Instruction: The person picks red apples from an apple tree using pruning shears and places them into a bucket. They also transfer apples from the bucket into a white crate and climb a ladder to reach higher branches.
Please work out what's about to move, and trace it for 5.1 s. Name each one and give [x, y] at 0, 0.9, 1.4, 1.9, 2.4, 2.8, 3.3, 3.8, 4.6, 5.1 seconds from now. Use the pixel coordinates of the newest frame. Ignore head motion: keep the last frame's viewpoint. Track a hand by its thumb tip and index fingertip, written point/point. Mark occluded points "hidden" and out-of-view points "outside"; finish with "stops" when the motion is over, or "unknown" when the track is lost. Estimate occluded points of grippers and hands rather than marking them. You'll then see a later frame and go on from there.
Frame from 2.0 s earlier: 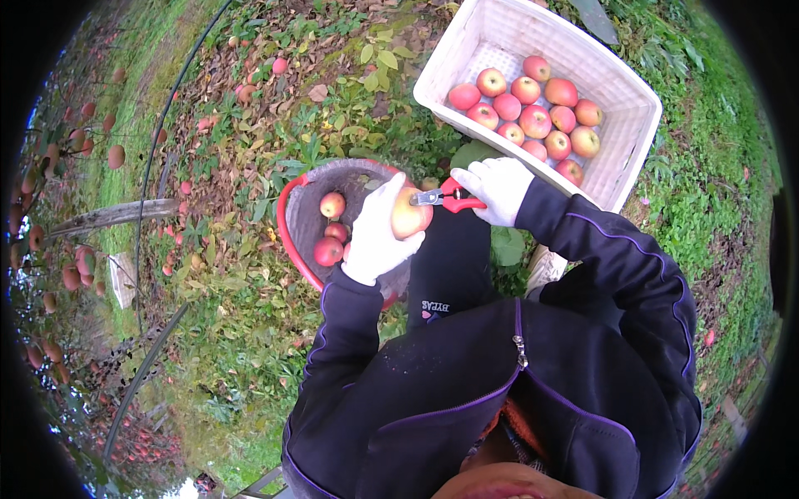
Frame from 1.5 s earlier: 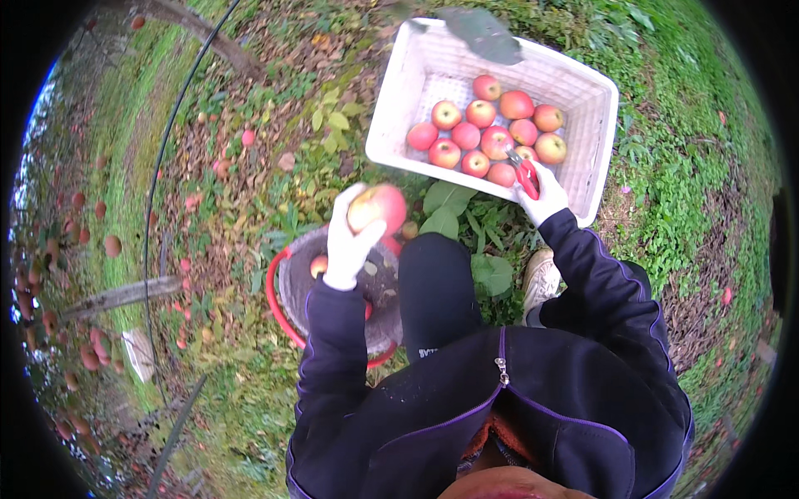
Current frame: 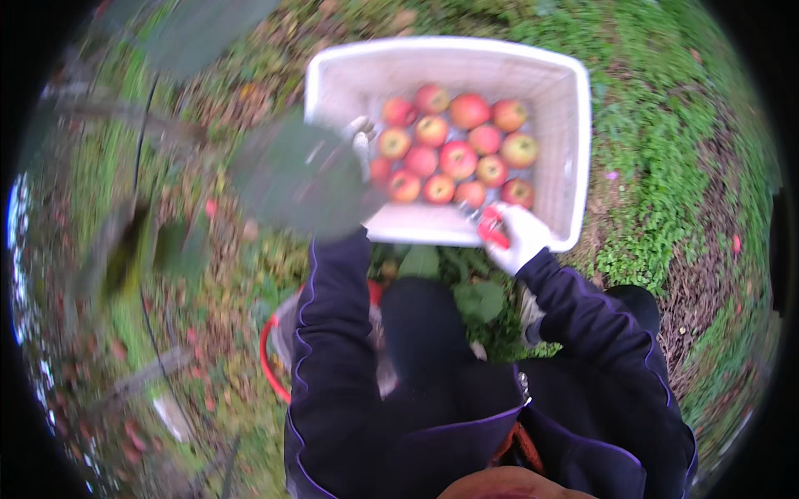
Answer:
red-handled pruning shears: [487, 223] [522, 193] [524, 192] [476, 254] [420, 306] [438, 317] [479, 216] [467, 227] stops
large red apple: hidden [324, 366] [321, 327] [326, 336] [364, 342] [380, 352] [370, 198] [367, 104] stops
left hand: [349, 136]/[357, 123] [313, 353]/[329, 345] [323, 332]/[327, 308] [367, 346]/[312, 296] [395, 355]/[353, 303] [399, 371]/[371, 317] [373, 154]/[352, 126] [350, 111]/[369, 113] [382, 104]/[378, 110] [452, 118]/[425, 94]
right hand: [490, 235]/[497, 206] [512, 212]/[520, 178] [513, 210]/[521, 175] [473, 266]/[467, 230] [446, 315]/[424, 289] [462, 312]/[439, 298] [482, 232]/[486, 205] [476, 240]/[477, 219] stops

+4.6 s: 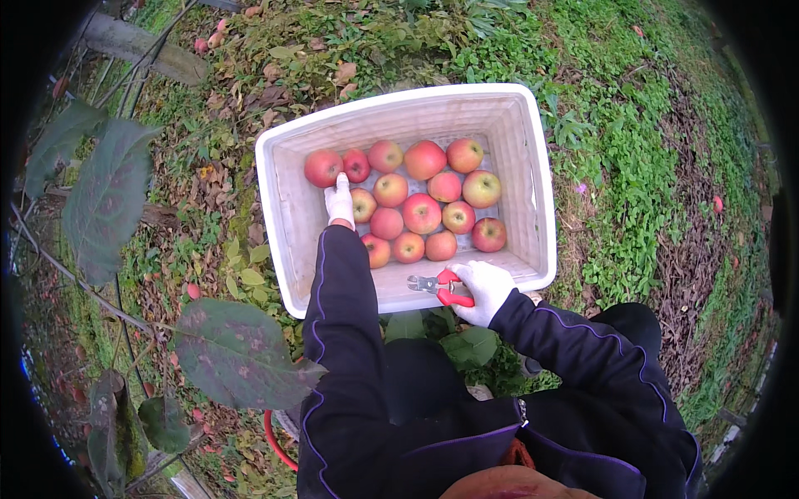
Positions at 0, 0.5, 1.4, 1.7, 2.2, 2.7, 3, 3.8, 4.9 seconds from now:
red-handled pruning shears: [441, 286] [439, 289] [439, 289] [439, 288] [461, 271] [475, 251] [476, 249] [467, 250] [444, 271]
large pink-yellow apple: [353, 421] [353, 421] [353, 421] [353, 421] [353, 421] [360, 411] [363, 403] [305, 413] [351, 252]
left hand: [338, 169]/[335, 173] [409, 170]/[378, 150] [358, 171]/[342, 158] [357, 172]/[347, 151] [273, 391]/[266, 380] [356, 405]/[362, 424] [352, 403]/[361, 417] [323, 409]/[297, 395] [366, 251]/[354, 234]
right hand: [455, 303]/[455, 273] [456, 303]/[451, 271] [454, 304]/[453, 274] [454, 304]/[453, 271] [459, 285]/[457, 257] [468, 269]/[470, 233] [468, 269]/[470, 233] [465, 268]/[464, 235] [448, 285]/[451, 260]

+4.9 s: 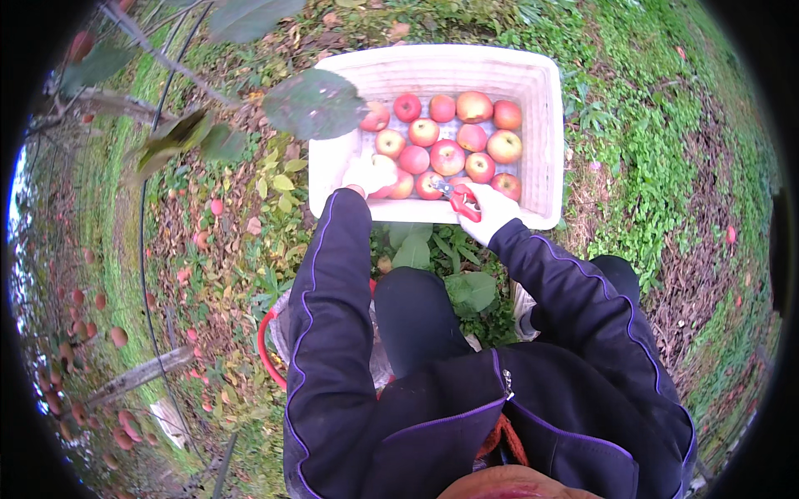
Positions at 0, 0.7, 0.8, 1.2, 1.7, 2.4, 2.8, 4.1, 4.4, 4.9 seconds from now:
red-handled pruning shears: [459, 198] [475, 199] [479, 193] [492, 185] [487, 190] [467, 198] [458, 203] [475, 195] [486, 188] [488, 186]
red apple with yellow patch: [319, 314] [319, 314] [319, 314] [320, 314] [327, 310] [345, 189] hidden [367, 142] stops
left hand: [391, 181]/[383, 165] [291, 311]/[285, 306] [315, 344]/[307, 346] [326, 322]/[310, 331] [316, 321]/[320, 309] [346, 196]/[328, 168] [379, 139]/[365, 115] [291, 338]/[290, 338] [343, 343]/[336, 356] [327, 328]/[328, 336]
right hand: [461, 211]/[467, 191] [469, 209]/[473, 181] [473, 209]/[479, 180] [482, 201]/[489, 172] [481, 206]/[485, 174] [466, 213]/[471, 186] [460, 211]/[467, 195] [470, 210]/[475, 180] [477, 202]/[485, 172] [480, 202]/[486, 171]

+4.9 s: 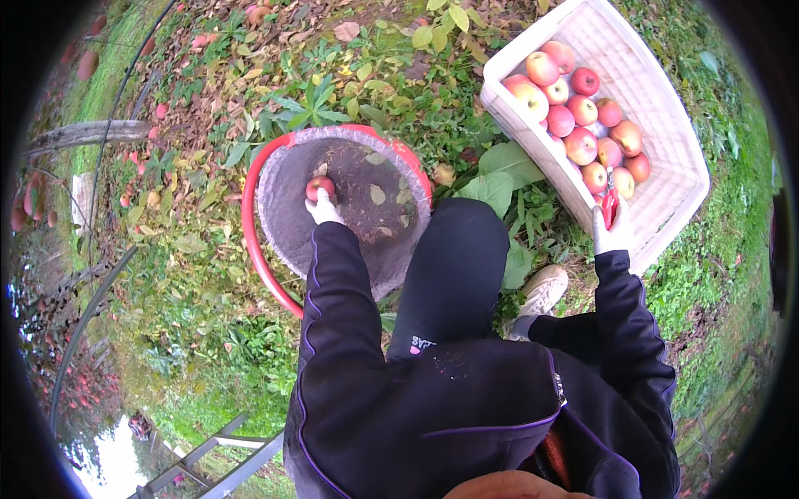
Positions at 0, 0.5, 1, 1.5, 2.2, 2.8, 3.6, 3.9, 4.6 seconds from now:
red-handled pruning shears: [609, 203] [599, 200] [599, 194] [642, 204] [573, 262] [564, 384] [540, 450] outside hidden
red bucket with grey lining: [341, 215] [341, 215] [341, 215] [341, 215] [341, 215] [341, 215] [554, 326] [669, 451] [664, 496]
small red apple: [320, 188] [330, 181] [444, 117] [514, 129] [559, 141] [559, 141] [559, 141] hidden hidden
left hand: [320, 189]/[310, 197] [320, 182]/[323, 174] [430, 127]/[402, 83] [532, 140]/[540, 123] [324, 217]/[297, 206] [243, 233]/[222, 242] [528, 342]/[529, 340] unknown
right hand: [595, 208]/[616, 191] [590, 210]/[605, 195] [589, 203]/[609, 189] [635, 218]/[631, 196] [563, 274]/[563, 261] [551, 393]/[569, 370] [520, 475]/[544, 435] outside unknown

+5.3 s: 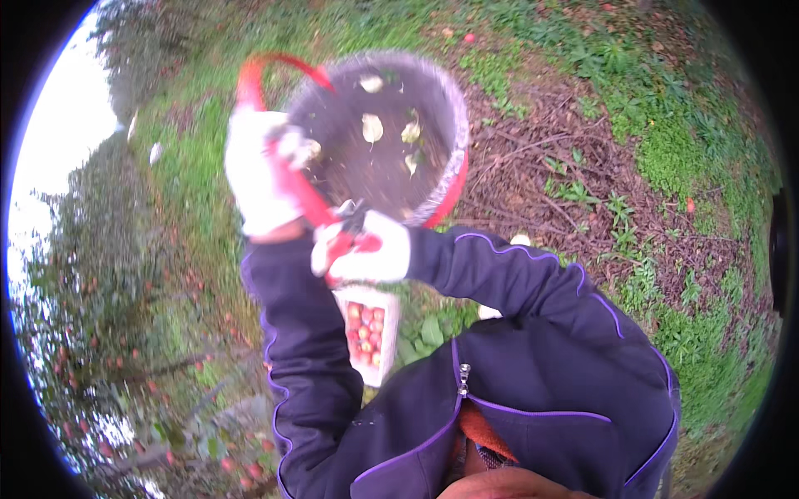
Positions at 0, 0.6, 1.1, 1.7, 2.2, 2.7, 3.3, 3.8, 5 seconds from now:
red-handled pruning shears: [351, 235] [486, 192] [576, 180] [658, 313] [694, 411] [720, 424] [710, 437] [679, 444] [748, 365]
red bucket with grey lining: [372, 143] [530, 166] [463, 123] [581, 236] [722, 298] [757, 361] [738, 404] [684, 420] [770, 286]
left hand: [271, 124]/[273, 131] [461, 129]/[471, 125] [576, 48]/[594, 45] [641, 301]/[662, 278] [684, 410]/[686, 404] [697, 458]/[699, 435] [683, 466]/[685, 446] [645, 476]/[646, 455] [738, 395]/[735, 387]
right hand: [336, 274]/[327, 265] [475, 207]/[469, 205] [550, 185]/[547, 144] [653, 291]/[694, 291] [701, 412]/[720, 425] unknown

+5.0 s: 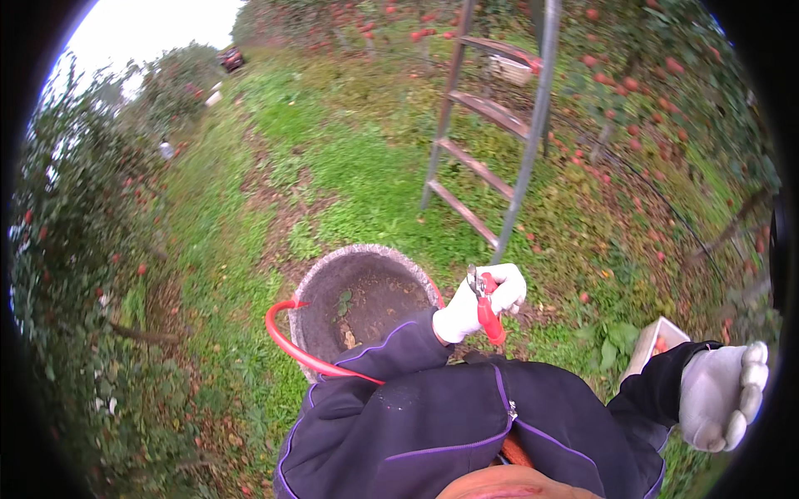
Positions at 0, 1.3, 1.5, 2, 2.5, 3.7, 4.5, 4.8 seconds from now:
red-handled pruning shears: [484, 303] [413, 103] [406, 84] [416, 79] [409, 76] [359, 71] [378, 54] [392, 54]
red bucket with grey lining: [365, 312] [377, 117] [378, 96] [383, 86] [376, 76] [311, 90] [340, 52] [354, 47]
metal stepladder: [493, 125] [493, 125] [521, 99] [536, 106] [533, 107] [497, 77] stops
left hand: [516, 288]/[512, 296] [426, 89]/[434, 102] [422, 72]/[432, 81] [432, 69]/[441, 77] [427, 69]/[434, 77] [351, 72]/[357, 72] [376, 51]/[379, 53] [388, 48]/[395, 48]

